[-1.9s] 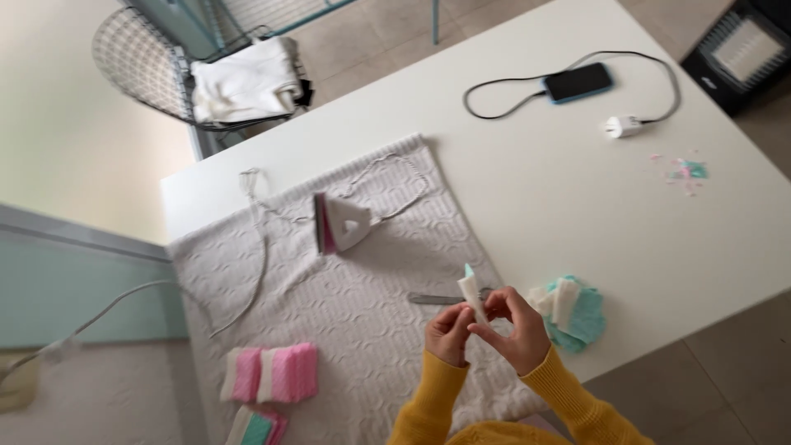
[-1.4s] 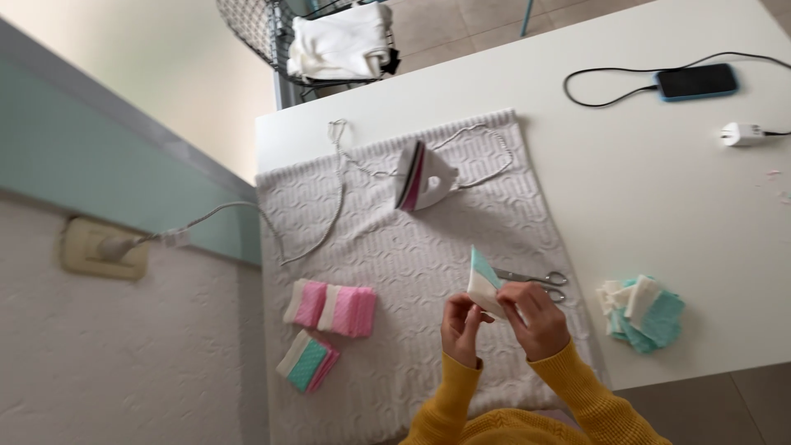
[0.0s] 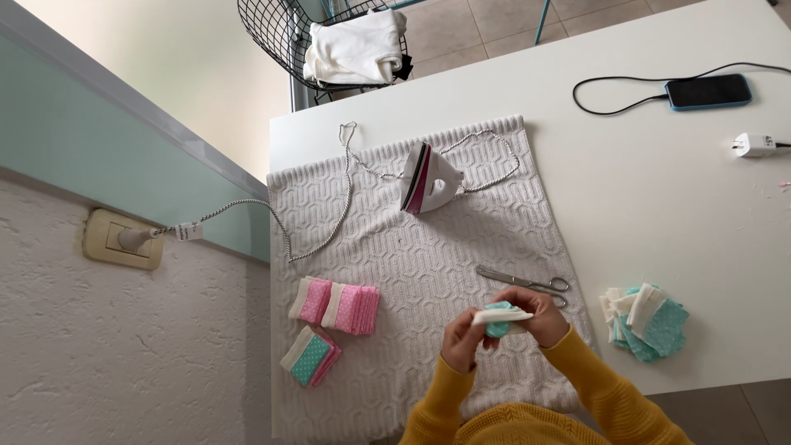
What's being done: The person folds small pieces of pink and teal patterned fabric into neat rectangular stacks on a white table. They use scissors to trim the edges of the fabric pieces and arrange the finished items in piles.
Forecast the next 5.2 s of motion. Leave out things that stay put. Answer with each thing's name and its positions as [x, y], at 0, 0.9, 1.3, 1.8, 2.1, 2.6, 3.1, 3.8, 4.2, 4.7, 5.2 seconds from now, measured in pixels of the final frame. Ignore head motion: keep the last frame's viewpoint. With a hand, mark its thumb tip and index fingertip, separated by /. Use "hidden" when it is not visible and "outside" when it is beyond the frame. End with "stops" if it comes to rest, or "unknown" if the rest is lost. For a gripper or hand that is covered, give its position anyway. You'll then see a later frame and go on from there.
teal polka-dot fabric pouch with cream band: [499, 319] [506, 321] [501, 340] [510, 355] [500, 354] [514, 348] [496, 317] [485, 328] [489, 329] [478, 329] [481, 327]
left hand: [485, 325]/[494, 324] [475, 315]/[498, 326] [471, 314]/[490, 328] [489, 332]/[495, 332] [492, 338]/[492, 323] [487, 333]/[486, 325] [478, 319]/[473, 306] [461, 311]/[463, 320] [462, 314]/[463, 320] [449, 321]/[452, 301] [466, 320]/[458, 315]
right hand: [503, 313]/[499, 299] [524, 302]/[514, 317] [521, 320]/[513, 342] [530, 328]/[529, 355] [515, 339]/[507, 345] [519, 334]/[506, 344] [509, 334]/[508, 324] [508, 310]/[499, 306] [514, 310]/[504, 307] [506, 346]/[507, 344] [502, 319]/[487, 314]

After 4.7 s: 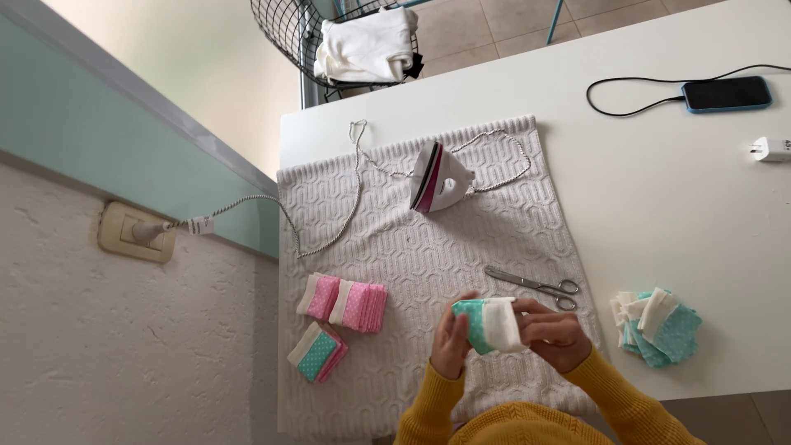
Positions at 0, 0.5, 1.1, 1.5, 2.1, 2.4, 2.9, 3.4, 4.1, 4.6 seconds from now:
teal polka-dot fabric pouch with cream band: [487, 325] [490, 323] [493, 326] [475, 329] [484, 316] [484, 331] [441, 311] stops
teal polka-dot fabric pouch with cream band: [669, 324] [669, 324] [669, 324] [669, 324] [669, 324] [669, 324] [639, 294] [520, 323] [531, 306] [525, 296]
left hand: [459, 316]/[463, 296] [475, 315]/[468, 310] [463, 311]/[469, 319] [447, 319]/[443, 317] [491, 320]/[483, 293] [477, 315]/[465, 300] [484, 308]/[486, 299] [514, 323]/[514, 322] [524, 316]/[526, 313] [502, 314]/[505, 308]
right hand: [515, 343]/[516, 341] [512, 316]/[497, 311] [512, 299]/[516, 305] [480, 307]/[487, 291] [636, 314]/[636, 305] [667, 298]/[671, 284] [634, 289]/[636, 280] [745, 278]/[714, 274] outside/[781, 243] [541, 305]/[551, 296]

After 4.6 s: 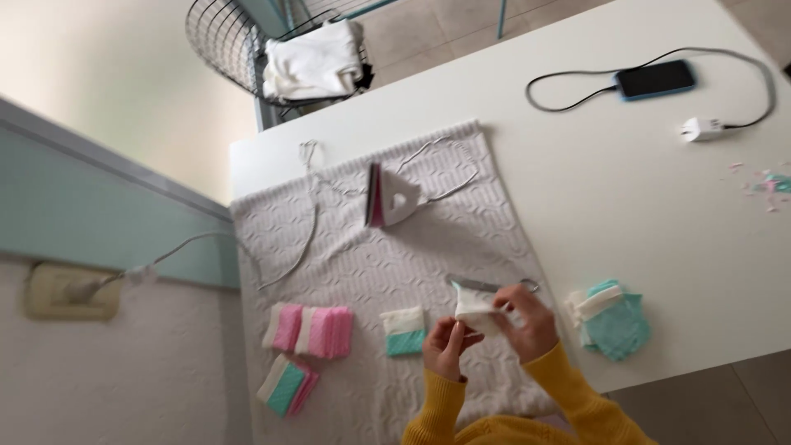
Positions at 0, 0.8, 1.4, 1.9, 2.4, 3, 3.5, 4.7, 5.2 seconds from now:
teal polka-dot fabric pouch with cream band: [477, 307] [434, 344] [465, 338] [469, 338] [468, 350] [462, 362] [456, 345] [451, 347] [459, 349]
left hand: [458, 327]/[461, 320] [420, 329]/[410, 337] [445, 343]/[457, 345] [433, 325]/[448, 339] [438, 330]/[456, 337] [432, 343]/[435, 337] [452, 354]/[445, 349] [417, 336]/[418, 331] [434, 341]/[438, 330]
right hand: [490, 315]/[498, 305] [443, 357]/[446, 353] [468, 334]/[464, 320] [494, 326]/[481, 341] [490, 328]/[473, 344] [475, 366]/[466, 372] [466, 338]/[472, 322] [458, 333]/[463, 316] [465, 334]/[469, 330]

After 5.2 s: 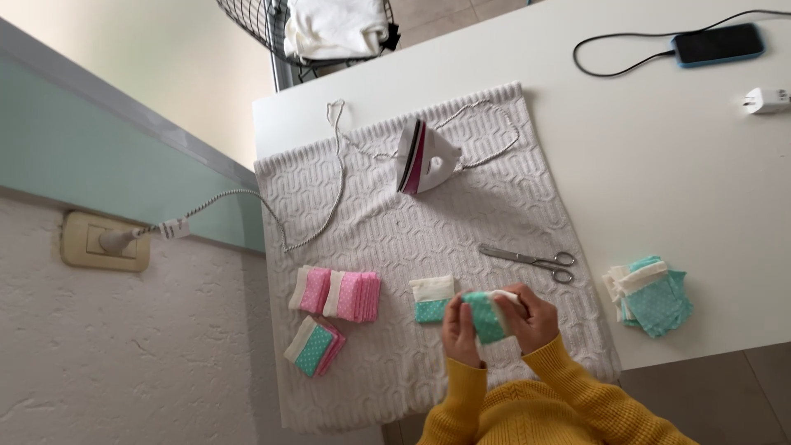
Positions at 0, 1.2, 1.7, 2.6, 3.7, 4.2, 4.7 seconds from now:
teal polka-dot fabric pouch with cream band: [491, 315] [462, 309] [446, 326] [436, 301] [430, 296] stops
teal polka-dot fabric pouch with cream band: [653, 295] [653, 295] [653, 295] [653, 295] [653, 295] [656, 287] [590, 313]
left hand: [466, 306]/[470, 297] [417, 318]/[407, 313] [406, 314]/[431, 305] [411, 299]/[398, 294] [459, 292]/[447, 264] [498, 287]/[492, 262] [581, 306]/[578, 284]
right hand: [499, 300]/[502, 297] [463, 294]/[470, 269] [449, 320]/[446, 315] [440, 289]/[445, 260] [562, 301]/[566, 290] [663, 274]/[664, 269] [606, 332]/[602, 328]

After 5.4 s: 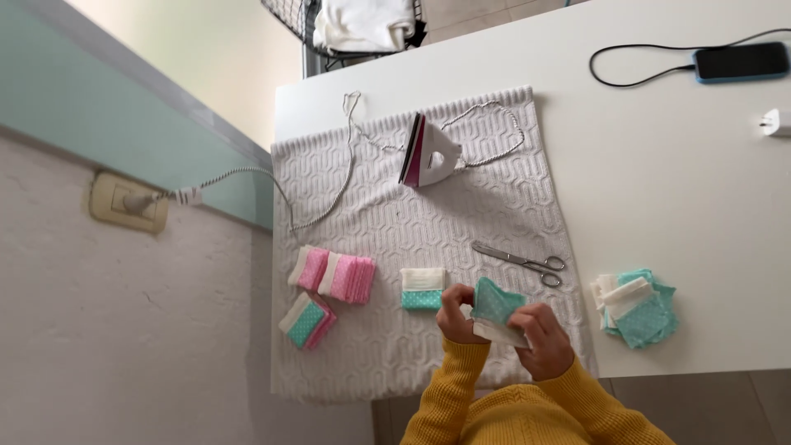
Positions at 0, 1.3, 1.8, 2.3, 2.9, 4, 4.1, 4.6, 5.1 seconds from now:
teal polka-dot fabric pouch with cream band: [498, 311] [531, 314] [524, 317] [522, 333] [510, 322] [516, 331] [514, 331] [493, 318] [469, 311]
left hand: [491, 297]/[469, 294] [499, 303]/[515, 320] [491, 297]/[509, 307] [505, 310]/[515, 308] [490, 313]/[492, 303] [510, 321]/[504, 298] [506, 312]/[502, 303] [469, 300]/[467, 304] [443, 305]/[442, 307]
right hand: [508, 330]/[514, 322] [548, 294]/[541, 314] [553, 306]/[544, 326] [550, 309]/[535, 326] [531, 350]/[533, 336] [522, 317]/[522, 306] [516, 319]/[521, 306] [517, 306]/[516, 293] [490, 304]/[490, 311]

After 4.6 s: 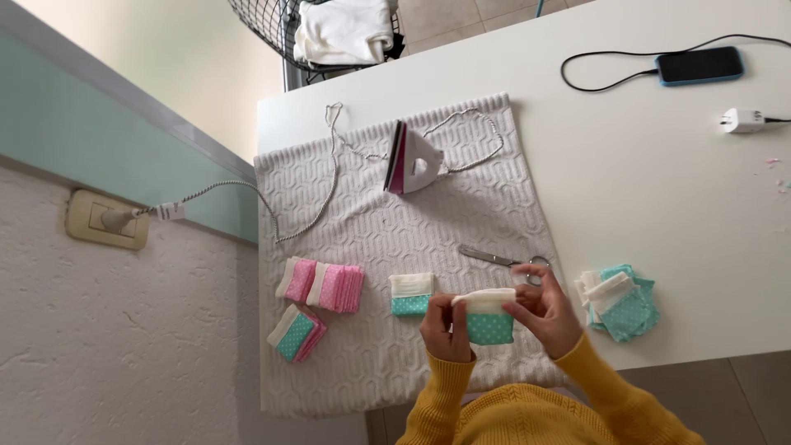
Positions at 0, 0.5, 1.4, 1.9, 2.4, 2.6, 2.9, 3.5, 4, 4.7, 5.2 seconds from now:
teal polka-dot fabric pouch with cream band: [487, 316] [462, 311] [420, 296] stops
teal polka-dot fabric pouch with cream band: [620, 305] [620, 305] [620, 305] [620, 305] [621, 302] [621, 303] [529, 327] [512, 326] [499, 303] [487, 324] [502, 326]
left hand: [462, 301]/[460, 305] [437, 308]/[435, 309] [400, 281]/[395, 281] [431, 295]/[418, 274] [489, 304]/[470, 274] [548, 328]/[548, 303] [518, 322]/[521, 310] [502, 330]/[502, 322] [493, 326]/[489, 321] [476, 318]/[463, 328] [493, 327]/[484, 318]
right hand: [509, 303]/[507, 290] [483, 303]/[483, 310] [424, 287]/[436, 283] [496, 318]/[499, 311] [624, 291]/[620, 284] [622, 312]/[605, 303] [533, 323]/[521, 310] [517, 327]/[512, 321] [506, 316]/[522, 293] [493, 334]/[495, 322] [508, 317]/[512, 303]

